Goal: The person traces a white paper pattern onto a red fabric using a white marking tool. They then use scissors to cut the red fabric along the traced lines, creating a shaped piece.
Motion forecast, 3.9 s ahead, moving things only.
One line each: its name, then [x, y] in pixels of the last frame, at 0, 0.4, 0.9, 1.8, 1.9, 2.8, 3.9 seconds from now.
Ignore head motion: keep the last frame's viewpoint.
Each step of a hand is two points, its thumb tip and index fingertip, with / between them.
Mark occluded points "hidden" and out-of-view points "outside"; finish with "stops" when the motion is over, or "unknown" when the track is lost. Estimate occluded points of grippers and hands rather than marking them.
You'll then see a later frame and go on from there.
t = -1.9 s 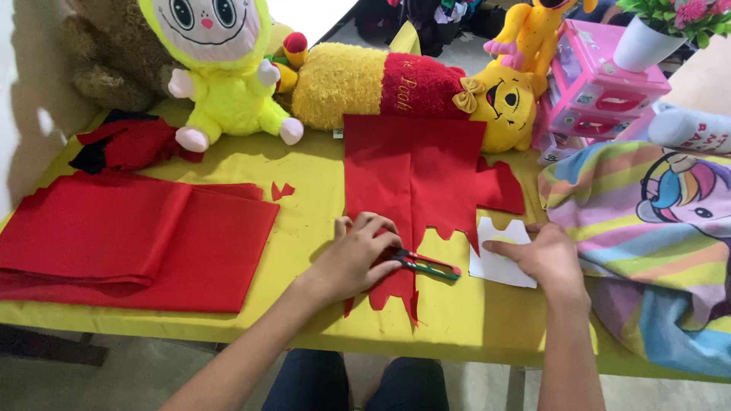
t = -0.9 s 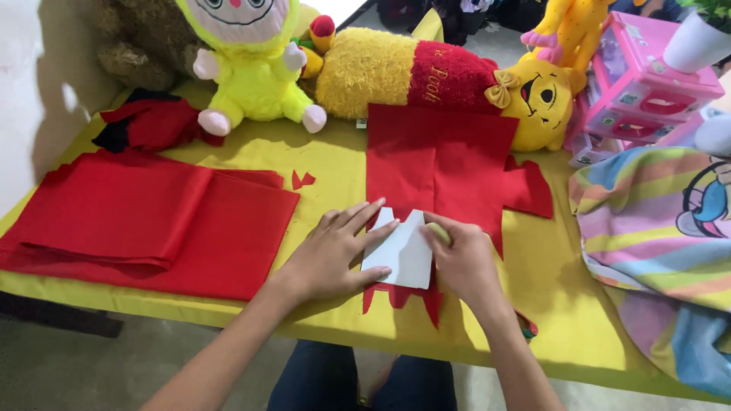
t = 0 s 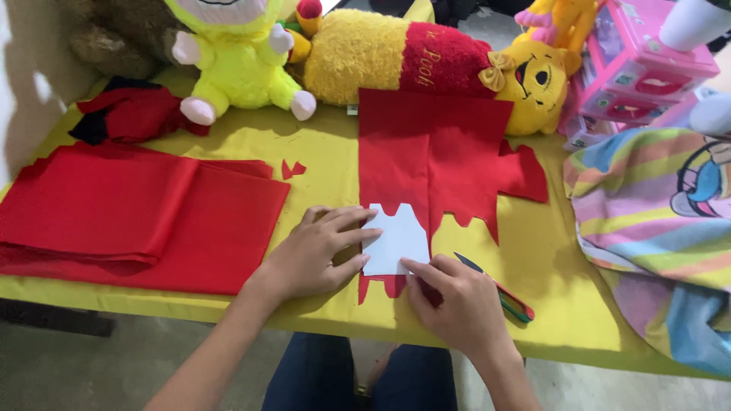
left hand: [364, 259]/[378, 235] [368, 267]/[378, 232] [373, 274]/[384, 226] stops
right hand: [414, 278]/[405, 265] [413, 279]/[401, 266] [413, 279]/[401, 266] [419, 275]/[411, 261] [419, 274]/[412, 261] [456, 254]/[448, 247] [443, 262]/[434, 250]

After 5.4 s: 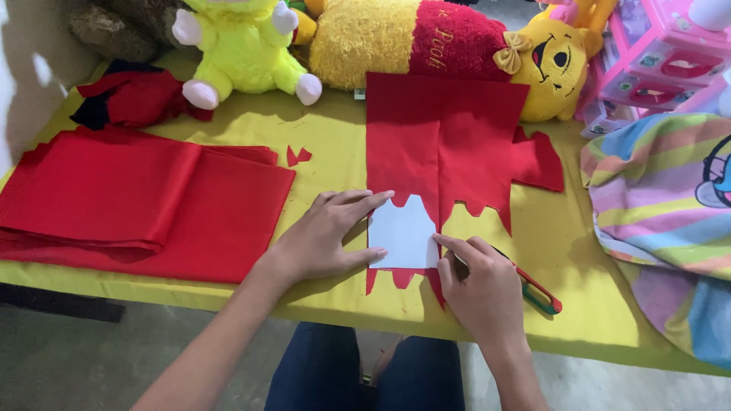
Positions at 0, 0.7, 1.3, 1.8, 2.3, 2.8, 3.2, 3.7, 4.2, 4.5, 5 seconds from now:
round pale yellow tailor's chalk: hidden hidden hidden hidden [473, 227] [450, 225] [446, 226] [444, 240] [450, 221] [454, 209] [435, 194]
left hand: [381, 255]/[386, 196] [384, 255]/[389, 223] [379, 252]/[390, 221] [380, 254]/[391, 222] [387, 258]/[389, 229] [385, 258]/[394, 227] [387, 257]/[393, 227] [386, 258]/[393, 228] [385, 259]/[395, 223] [386, 257]/[393, 227] [386, 258]/[393, 229]
right hand: [445, 259]/[439, 240] [446, 260]/[436, 242] [446, 261]/[437, 247] [447, 262]/[438, 247] [470, 232]/[466, 222] [449, 225]/[456, 209] [452, 220]/[452, 205] [451, 233]/[452, 221] [444, 272]/[453, 255] [450, 208]/[458, 201] [435, 189]/[444, 185]

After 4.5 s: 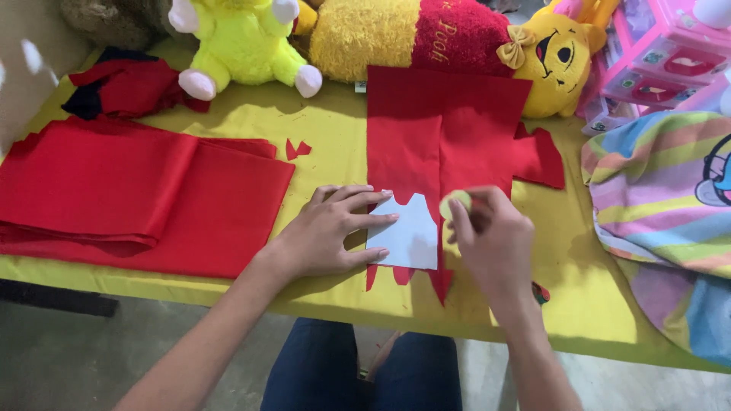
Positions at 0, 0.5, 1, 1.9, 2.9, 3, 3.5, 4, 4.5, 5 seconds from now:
round pale yellow tailor's chalk: [455, 205] [436, 190] [435, 189] [454, 204] [423, 179] [423, 180] [420, 187] [434, 186] [426, 189] [425, 186]
left hand: [385, 253]/[392, 223] [386, 254]/[393, 225] [386, 254]/[393, 225] [388, 254]/[393, 226] [382, 251]/[390, 219] [382, 252]/[391, 221] [385, 254]/[393, 224] [385, 252]/[389, 225] [383, 254]/[402, 230] [404, 251]/[409, 238]
right hand: [451, 205]/[459, 198] [435, 185]/[445, 182] [433, 190]/[440, 185] [454, 201]/[459, 195] [423, 178]/[422, 173] [423, 179]/[421, 173] [420, 188]/[418, 181] [434, 187]/[435, 180] [429, 188]/[428, 183] [428, 186]/[427, 182]

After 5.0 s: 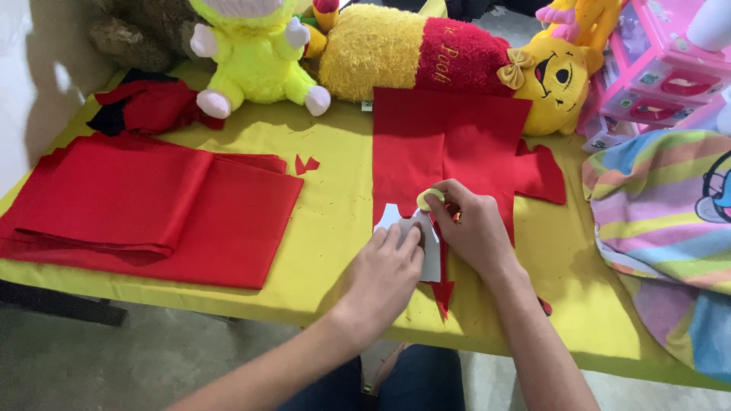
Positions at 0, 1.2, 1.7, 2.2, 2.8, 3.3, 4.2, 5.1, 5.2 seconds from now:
round pale yellow tailor's chalk: [429, 199] [407, 197] [419, 197] [420, 200] [415, 206] [409, 208] [409, 198] [421, 196] [417, 191]
left hand: [409, 262]/[414, 249] [404, 269]/[416, 239] [405, 265]/[418, 238] [407, 264]/[422, 237] [404, 273]/[406, 248] [403, 271]/[402, 244] [408, 262]/[419, 241] stops
right hand: [432, 199]/[431, 195] [411, 197]/[405, 200] [422, 198]/[415, 191] [424, 201]/[418, 196] [454, 207]/[437, 196] [417, 214]/[413, 203] [411, 201]/[408, 194] [425, 198]/[418, 186] [420, 192]/[416, 179]

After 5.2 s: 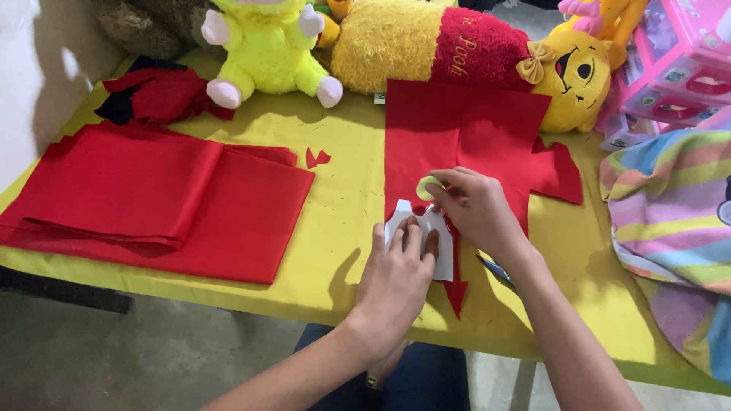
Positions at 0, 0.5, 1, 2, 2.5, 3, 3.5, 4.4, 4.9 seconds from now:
white paper pattern: [423, 239] [423, 239] [423, 239] [423, 239] [423, 239] [423, 239] [423, 239] [413, 248] [472, 217]
round pale yellow tailor's chalk: [428, 188] [401, 192] [413, 196] [409, 182] [411, 183] [403, 194] [394, 206] [512, 209] [512, 209]
left hand: [419, 261]/[434, 237] [419, 269]/[415, 247] [417, 268]/[423, 233] [418, 273]/[428, 230] [421, 274]/[429, 232] [421, 271]/[424, 237] [423, 274]/[424, 237] [408, 198]/[401, 199] [409, 184]/[405, 191]
right hand: [432, 189]/[427, 176] [403, 194]/[400, 183] [419, 200]/[412, 189] [402, 192]/[407, 185] [403, 193]/[410, 188] [395, 209]/[405, 196] [400, 193]/[405, 188] [410, 262]/[448, 235] [476, 228]/[502, 208]

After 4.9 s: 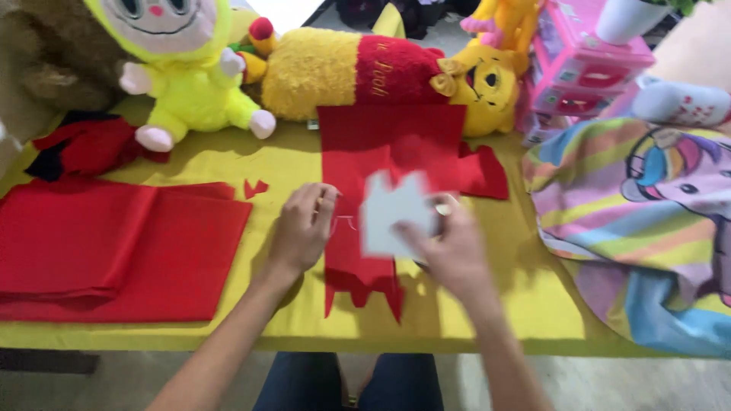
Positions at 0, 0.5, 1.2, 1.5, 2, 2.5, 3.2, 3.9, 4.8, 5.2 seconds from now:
white paper pattern: [395, 217] [491, 225] [497, 212] [487, 214] [492, 240] stops
round pale yellow tailor's chalk: [445, 205] [435, 193] [459, 210] [471, 219] [494, 236] stops
red and green thread snips: [470, 285] [470, 285] [470, 285] [470, 285] [450, 278] [415, 236] [437, 233] [426, 238] [412, 238] [402, 251]
red fabric piece with jagged cut edge: [386, 167] [386, 167] [386, 167] [386, 167] [386, 167] [364, 183] [375, 191] [373, 191] [373, 177] [373, 174]
left hand: [337, 194]/[339, 201] [429, 206]/[420, 192] [486, 236]/[483, 224] [483, 246]/[482, 232] [338, 221]/[301, 195] [328, 223]/[324, 220] [375, 261]/[380, 233] [358, 240]/[368, 222] [350, 202]/[343, 176] [355, 201]/[340, 169]
right hand: [403, 227]/[428, 204] [487, 236]/[491, 233] [504, 236]/[509, 228] [495, 234]/[494, 225] [442, 281]/[456, 251] [424, 229]/[414, 238] [408, 231]/[426, 233] [403, 234]/[414, 231] [411, 242]/[401, 231] [391, 244]/[384, 237]

